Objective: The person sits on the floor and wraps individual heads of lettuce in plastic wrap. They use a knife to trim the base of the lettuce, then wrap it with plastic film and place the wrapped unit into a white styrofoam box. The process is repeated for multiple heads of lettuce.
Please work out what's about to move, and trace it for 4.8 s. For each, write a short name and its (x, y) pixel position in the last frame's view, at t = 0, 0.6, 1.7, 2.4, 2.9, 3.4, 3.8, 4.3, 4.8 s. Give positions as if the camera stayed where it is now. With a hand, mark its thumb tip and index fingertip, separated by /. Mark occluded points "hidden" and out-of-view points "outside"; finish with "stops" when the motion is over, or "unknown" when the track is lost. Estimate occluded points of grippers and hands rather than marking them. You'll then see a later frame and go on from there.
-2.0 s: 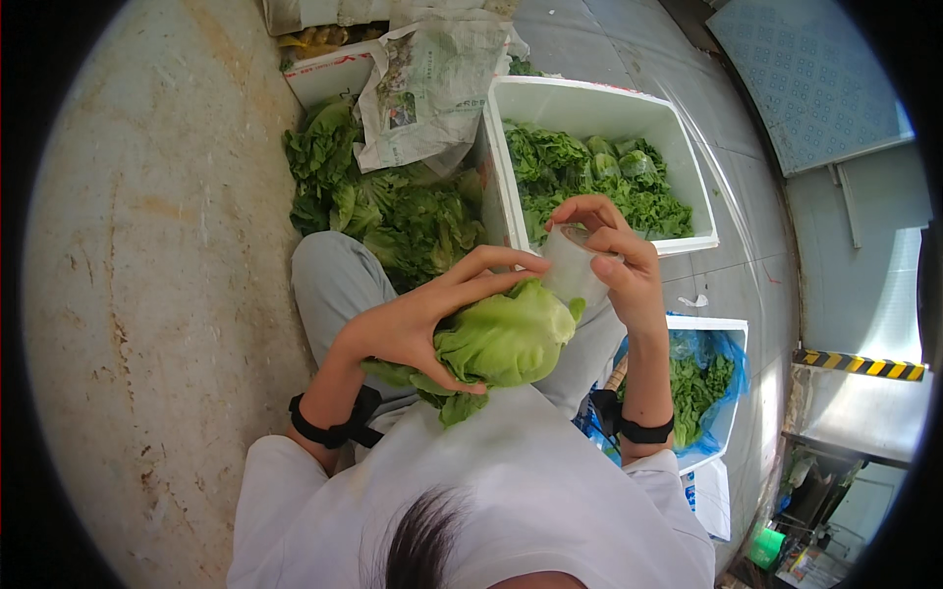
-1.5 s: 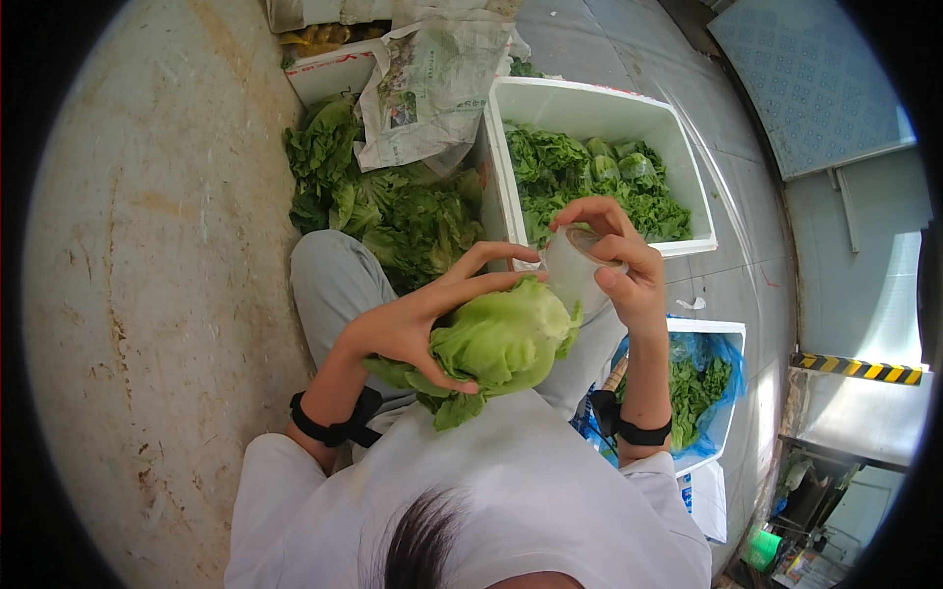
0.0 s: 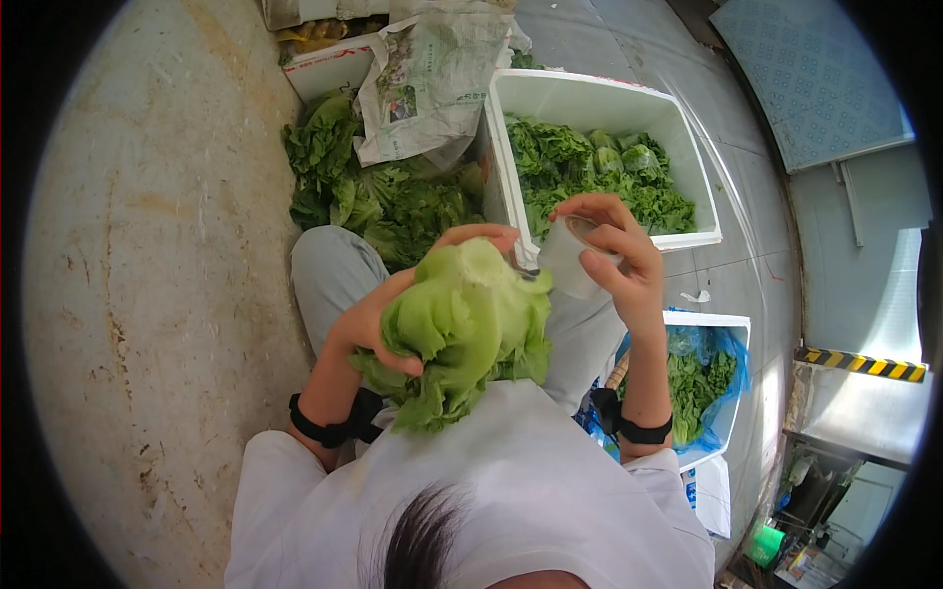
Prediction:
head of green lettuce: (463, 327) (460, 314) (458, 292) (466, 307) (466, 312) (471, 350) (474, 349) (488, 336) (492, 318)
roll of clear plastic wrap: (572, 256) (562, 243) (540, 276) (532, 313) (530, 321) (511, 255) (522, 229) (501, 225) (494, 229)
left hand: (418, 381)/(501, 252) (423, 340)/(491, 240) (432, 268)/(465, 243) (500, 283)/(485, 255) (505, 295)/(483, 259) (521, 334)/(539, 292) (514, 342)/(525, 298) (522, 350)/(498, 285) (525, 341)/(507, 248)
right hand: (580, 257)/(588, 258) (550, 221)/(552, 225) (526, 285)/(549, 280) (535, 333)/(525, 320) (533, 346)/(530, 341) (531, 279)/(499, 270) (533, 260)/(497, 247) (508, 244)/(507, 243) (512, 227)/(500, 246)

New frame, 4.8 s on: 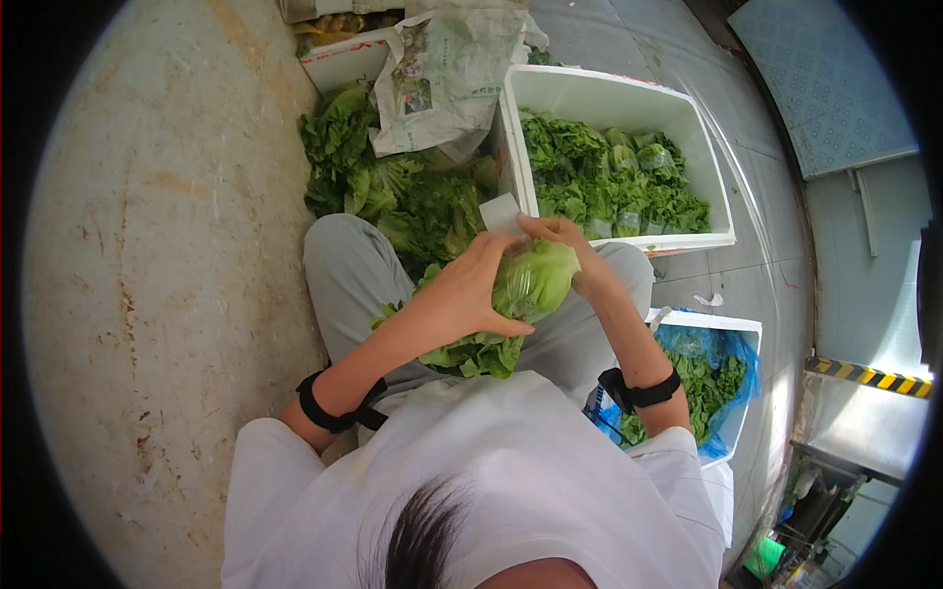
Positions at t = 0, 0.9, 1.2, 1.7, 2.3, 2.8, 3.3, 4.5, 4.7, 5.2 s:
head of green lettuce: (498, 306) (433, 236) (462, 256) (484, 322) (484, 306) (484, 299) (504, 310) (467, 255) (469, 257) (499, 305)
roll of clear plastic wrap: (504, 219) (529, 262) (526, 270) (502, 202) (488, 222) (483, 212) (531, 213) (557, 237) (555, 237) (523, 206)
left hand: (530, 331)/(515, 237) (453, 212)/(440, 176) (491, 246)/(472, 195) (523, 305)/(526, 259) (505, 307)/(501, 247) (489, 311)/(485, 212) (489, 350)/(502, 252) (492, 262)/(495, 187) (493, 261)/(496, 191) (521, 315)/(545, 232)
right hand: (521, 218)/(510, 237) (545, 292)/(545, 270) (552, 306)/(547, 278) (516, 213)/(503, 205) (499, 242)/(497, 233) (513, 198)/(503, 205) (558, 167)/(534, 196) (569, 264)/(551, 249) (557, 282)/(548, 253) (559, 257)/(539, 217)

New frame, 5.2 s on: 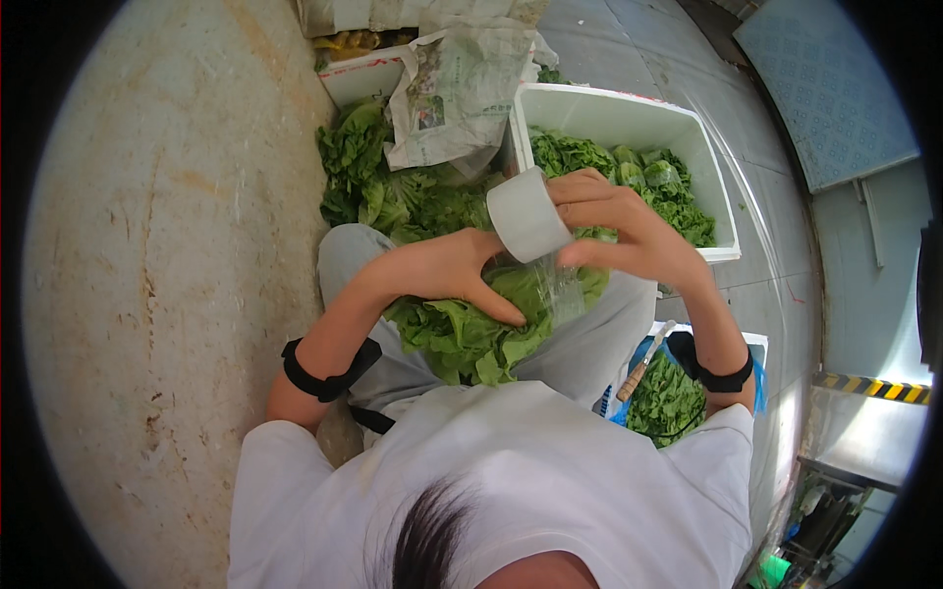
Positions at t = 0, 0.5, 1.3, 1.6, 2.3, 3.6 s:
head of green lettuce: (504, 309) (514, 309) (475, 248) (486, 279) (476, 277) (460, 205)
roll of clear plastic wrap: (528, 215) (536, 213) (588, 289) (575, 242) (559, 181) (605, 223)
left hand: (525, 319)/(549, 241) (509, 339)/(517, 243) (485, 257)/(511, 176) (521, 278)/(539, 205) (512, 270)/(534, 208) (447, 201)/(446, 152)
right hand: (560, 263)/(543, 226) (588, 183)/(545, 203) (595, 343)/(590, 314) (596, 299)/(591, 274) (573, 228)/(552, 197) (596, 233)/(599, 216)

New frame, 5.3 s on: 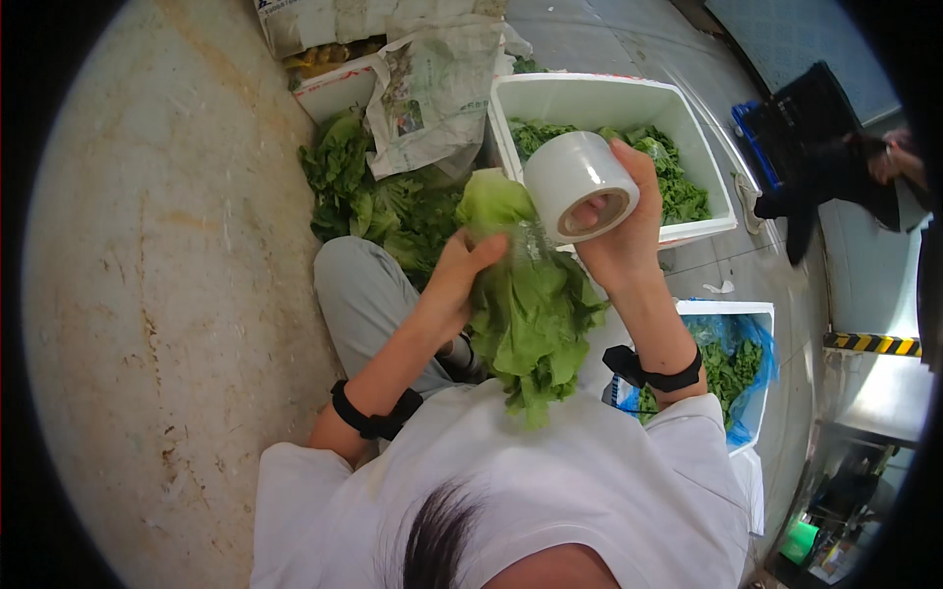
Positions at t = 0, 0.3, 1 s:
head of green lettuce: (523, 292) (507, 294) (496, 305)
roll of clear plastic wrap: (581, 186) (607, 188) (597, 205)
left hand: (503, 228)/(522, 226) (482, 234)/(514, 233) (470, 292)/(490, 226)
right hand: (621, 145)/(605, 180) (647, 146)/(624, 176) (639, 172)/(586, 175)

